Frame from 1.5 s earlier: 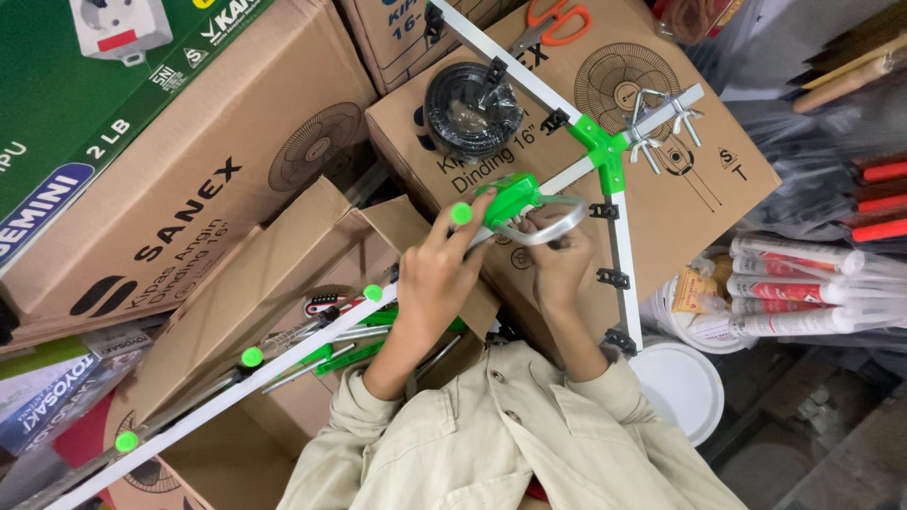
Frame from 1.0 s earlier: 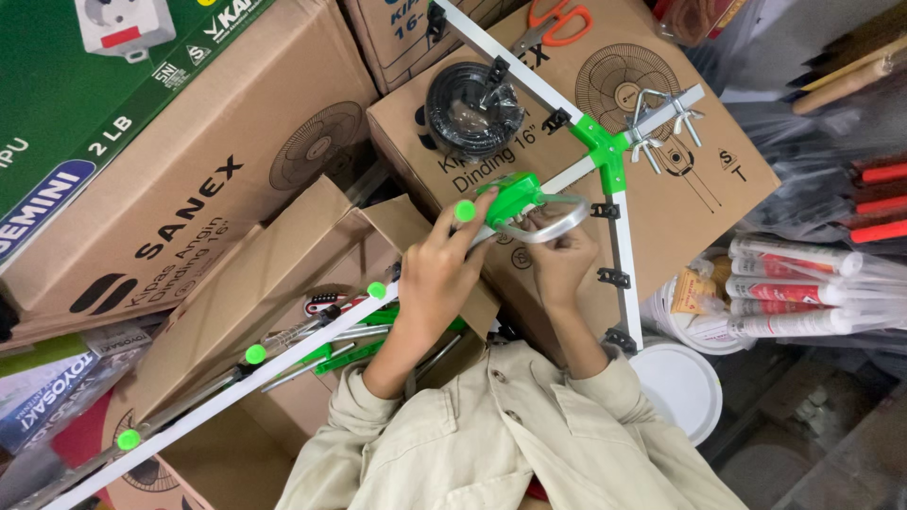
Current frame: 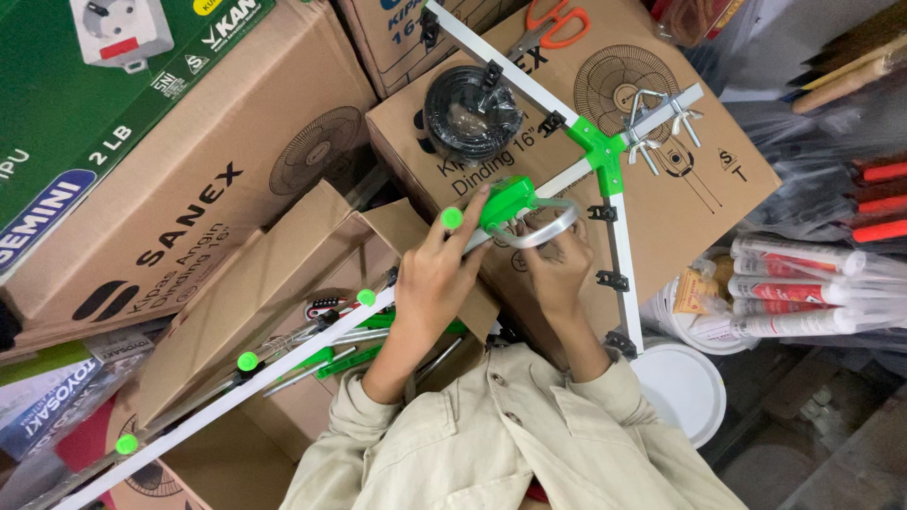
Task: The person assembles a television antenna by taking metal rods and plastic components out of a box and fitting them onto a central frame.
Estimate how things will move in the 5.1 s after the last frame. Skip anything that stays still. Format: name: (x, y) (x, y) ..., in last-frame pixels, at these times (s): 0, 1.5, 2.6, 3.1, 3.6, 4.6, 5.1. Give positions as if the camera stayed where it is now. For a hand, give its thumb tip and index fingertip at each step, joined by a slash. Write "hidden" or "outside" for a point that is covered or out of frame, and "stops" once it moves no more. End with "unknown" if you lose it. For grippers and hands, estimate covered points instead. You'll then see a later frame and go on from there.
right hand: (519, 234)/(530, 220) (536, 222)/(534, 223) (524, 235)/(536, 222) (525, 226)/(537, 226) (522, 231)/(538, 219) (531, 225)/(536, 232) (548, 222)/(535, 219)

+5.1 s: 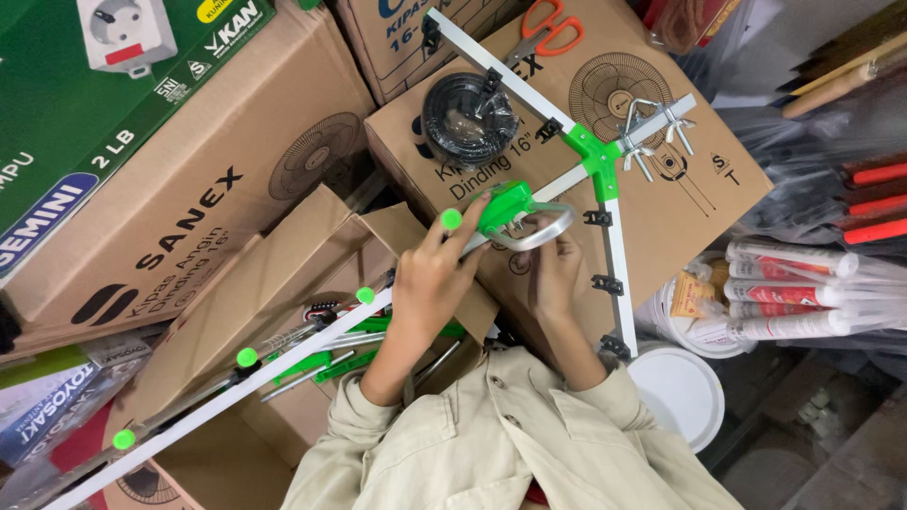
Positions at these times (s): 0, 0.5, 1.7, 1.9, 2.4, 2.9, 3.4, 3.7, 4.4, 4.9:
right hand: (543, 226)/(530, 223) (518, 236)/(529, 226) (519, 225)/(509, 234) (518, 226)/(512, 233) (517, 228)/(520, 220) (512, 235)/(521, 228) (514, 228)/(513, 230) (514, 236)/(528, 223) (526, 245)/(541, 225) (516, 234)/(523, 218)

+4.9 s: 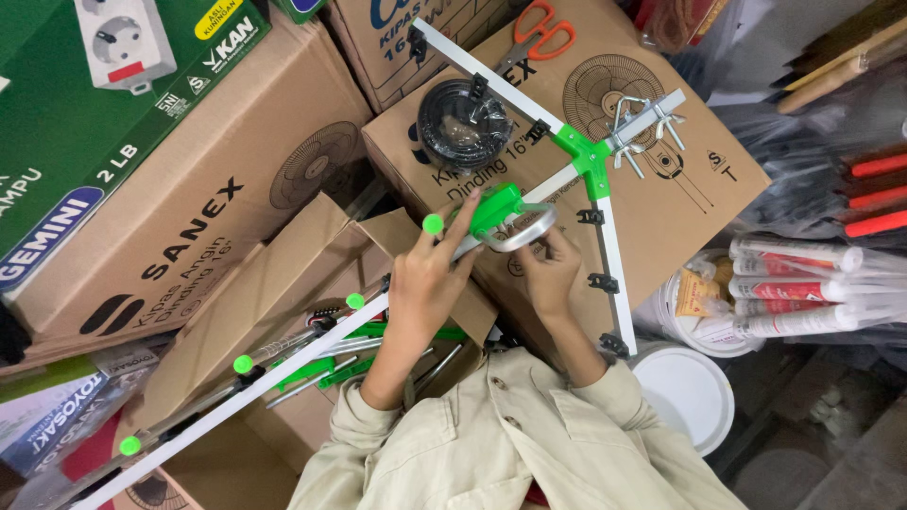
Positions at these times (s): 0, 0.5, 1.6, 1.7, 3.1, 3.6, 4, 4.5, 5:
silver TV antenna with green fittings: (466, 246) (469, 246) (491, 254) (488, 257) (456, 269) (537, 243) (565, 216) (545, 216) (553, 187)
left hand: (480, 247)/(475, 190) (480, 251)/(478, 196) (505, 267)/(508, 210) (507, 267)/(507, 212) (481, 275)/(488, 208) (556, 252)/(593, 177) (590, 220)/(634, 165) (580, 215)/(619, 139) (589, 205)/(615, 118)
right hand: (516, 236)/(522, 219) (534, 245)/(533, 234) (638, 256)/(622, 230) (637, 257)/(623, 230) (457, 309)/(454, 279) (463, 277)/(462, 241) (456, 284)/(452, 257) (628, 269)/(660, 232) (692, 198)/(720, 137)

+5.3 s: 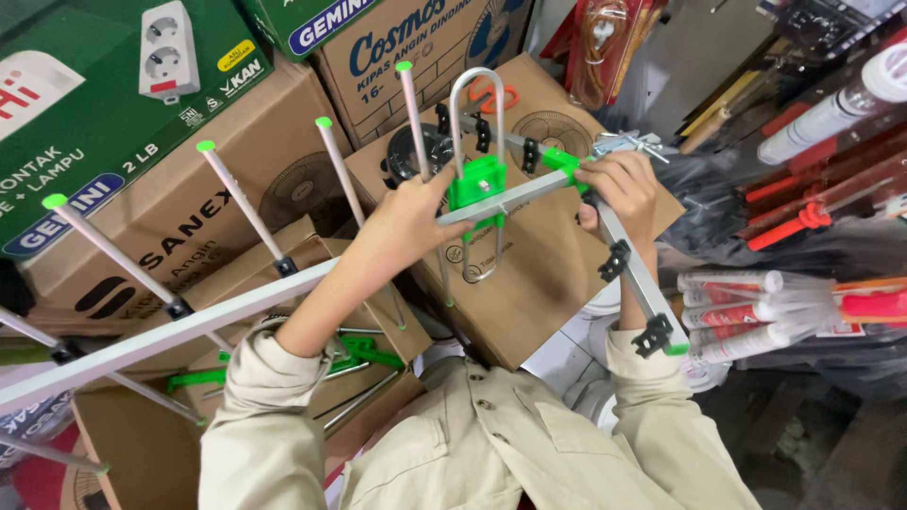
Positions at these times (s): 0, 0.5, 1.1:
left hand: (469, 229)/(459, 161) (473, 209)/(461, 163) (473, 214)/(458, 180)
right hand: (570, 202)/(583, 176) (571, 174)/(577, 165) (581, 172)/(583, 169)

